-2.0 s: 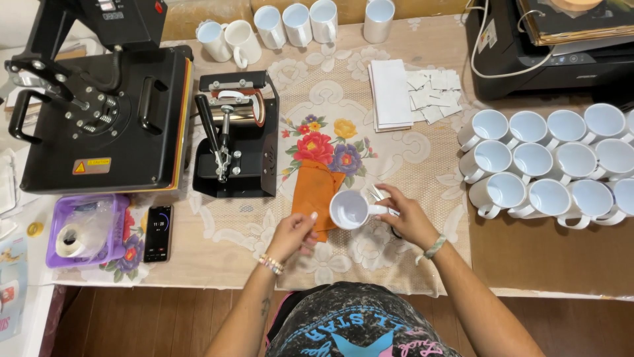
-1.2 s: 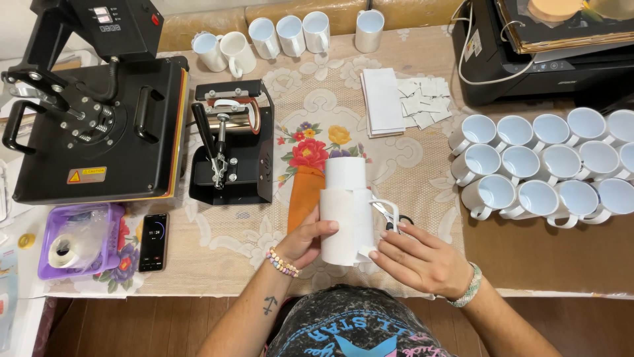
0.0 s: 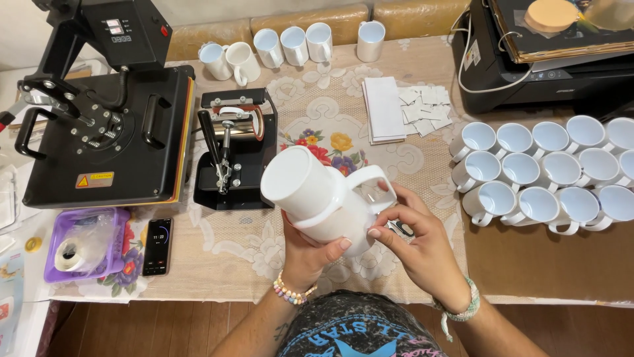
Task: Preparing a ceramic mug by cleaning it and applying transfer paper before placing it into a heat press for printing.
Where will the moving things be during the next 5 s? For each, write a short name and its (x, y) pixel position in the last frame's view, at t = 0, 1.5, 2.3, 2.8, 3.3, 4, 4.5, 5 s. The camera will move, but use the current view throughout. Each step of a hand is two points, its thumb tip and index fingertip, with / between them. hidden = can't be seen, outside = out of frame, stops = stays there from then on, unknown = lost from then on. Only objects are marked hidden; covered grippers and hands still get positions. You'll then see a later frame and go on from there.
tall white mug wrapped in transfer paper: (322, 200) (322, 209) (380, 192) (400, 164) (403, 161) (400, 159) (411, 31) (407, 31)
left hand: (346, 238)/(309, 185) (312, 233)/(329, 196) (300, 207)/(346, 219) (297, 227)/(319, 230) (325, 224)/(321, 219) (331, 214)/(317, 189) stops
right hand: (373, 230)/(376, 228) (376, 238)/(372, 214) (409, 203)/(405, 210) (409, 186)/(406, 188) (401, 210)/(407, 203) (406, 179)/(398, 184) (421, 41)/(411, 52) (413, 40)/(404, 48)

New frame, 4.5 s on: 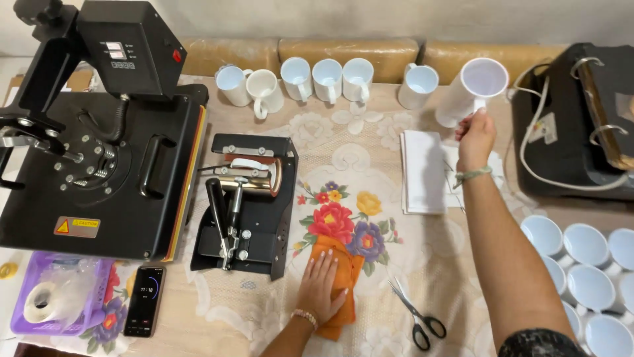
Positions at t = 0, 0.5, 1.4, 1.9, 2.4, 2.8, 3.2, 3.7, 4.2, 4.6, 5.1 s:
tall white mug wrapped in transfer paper: (472, 92) (461, 82) (457, 86) stops
small white mug with bluish interior: (234, 85) (234, 85) (235, 84) (269, 39) (388, 87) stops
cream white mug: (265, 91) (265, 91) (265, 91) (265, 91) (265, 91) (265, 91) (265, 91) (253, 87) stops
left hand: (347, 289)/(337, 258) (346, 291)/(338, 260) (342, 270)/(343, 260) (343, 284)/(334, 261) (344, 290)/(334, 259) (347, 283)/(334, 257) (339, 275)/(336, 258) (334, 272)/(335, 260) (341, 282)/(334, 259) (341, 288)/(332, 255) (332, 338)/(326, 289)
right hand: (484, 110)/(469, 119) (469, 97)/(456, 104) (243, 91)/(242, 90) (269, 64)/(285, 61) (384, 93)/(386, 98) (378, 95)/(381, 98) (288, 90)/(287, 81) (245, 107)/(255, 101) (283, 97)/(286, 87) (346, 251)/(346, 243) (343, 293)/(344, 269)

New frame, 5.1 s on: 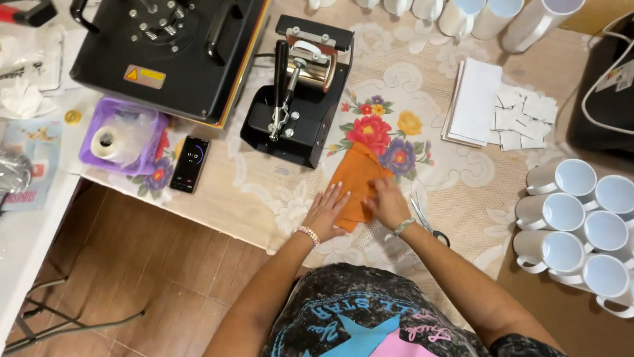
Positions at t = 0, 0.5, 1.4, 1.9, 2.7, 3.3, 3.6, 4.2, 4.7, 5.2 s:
orange cloth: (358, 185) (356, 185) (352, 188) (327, 189) (318, 184) (302, 209) (297, 198) (295, 178) (283, 179) (280, 183)
left hand: (345, 235)/(350, 193) (341, 218)/(347, 211) (321, 216)/(324, 211) (308, 189)/(312, 176) (276, 184)/(280, 188) (284, 201)/(305, 190) (287, 184)/(292, 172) (276, 189)/(280, 172) (270, 181)/(273, 179) (277, 180)/(286, 177)
right hand: (365, 200)/(371, 179) (366, 228)/(366, 204) (350, 216)/(354, 213) (342, 171)/(343, 164) (340, 171)/(343, 160) (305, 200)/(305, 181) (324, 179)/(328, 152) (279, 191)/(285, 171) (271, 189)/(274, 181) (277, 189)/(269, 177)

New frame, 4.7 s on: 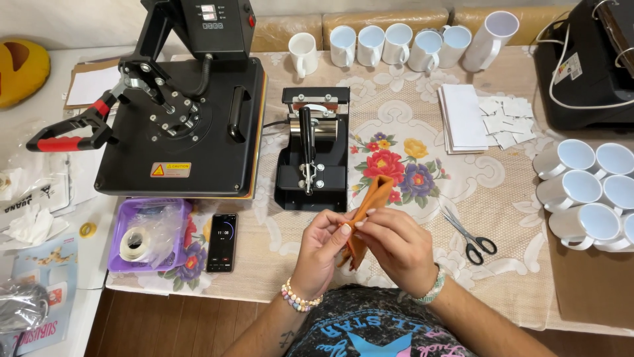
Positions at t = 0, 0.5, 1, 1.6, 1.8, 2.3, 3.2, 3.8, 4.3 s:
orange cloth: (364, 221) (363, 225) (358, 233) (351, 229) (361, 229) (371, 222) (408, 218) stops
left hand: (348, 228)/(348, 225) (354, 224)/(358, 220) (337, 211)/(341, 211) (323, 207)/(327, 205) (339, 224)/(335, 199) (368, 221)/(367, 213) (310, 110)/(299, 100) (312, 115)/(304, 110) (311, 117)/(303, 112)
right hand: (360, 232)/(362, 224) (370, 230)/(360, 221) (377, 258)/(373, 259) (372, 239)/(373, 204) (382, 224)/(378, 223) (377, 220)/(376, 206) (399, 221)/(413, 216) (401, 219)/(415, 216) (404, 219)/(417, 215)

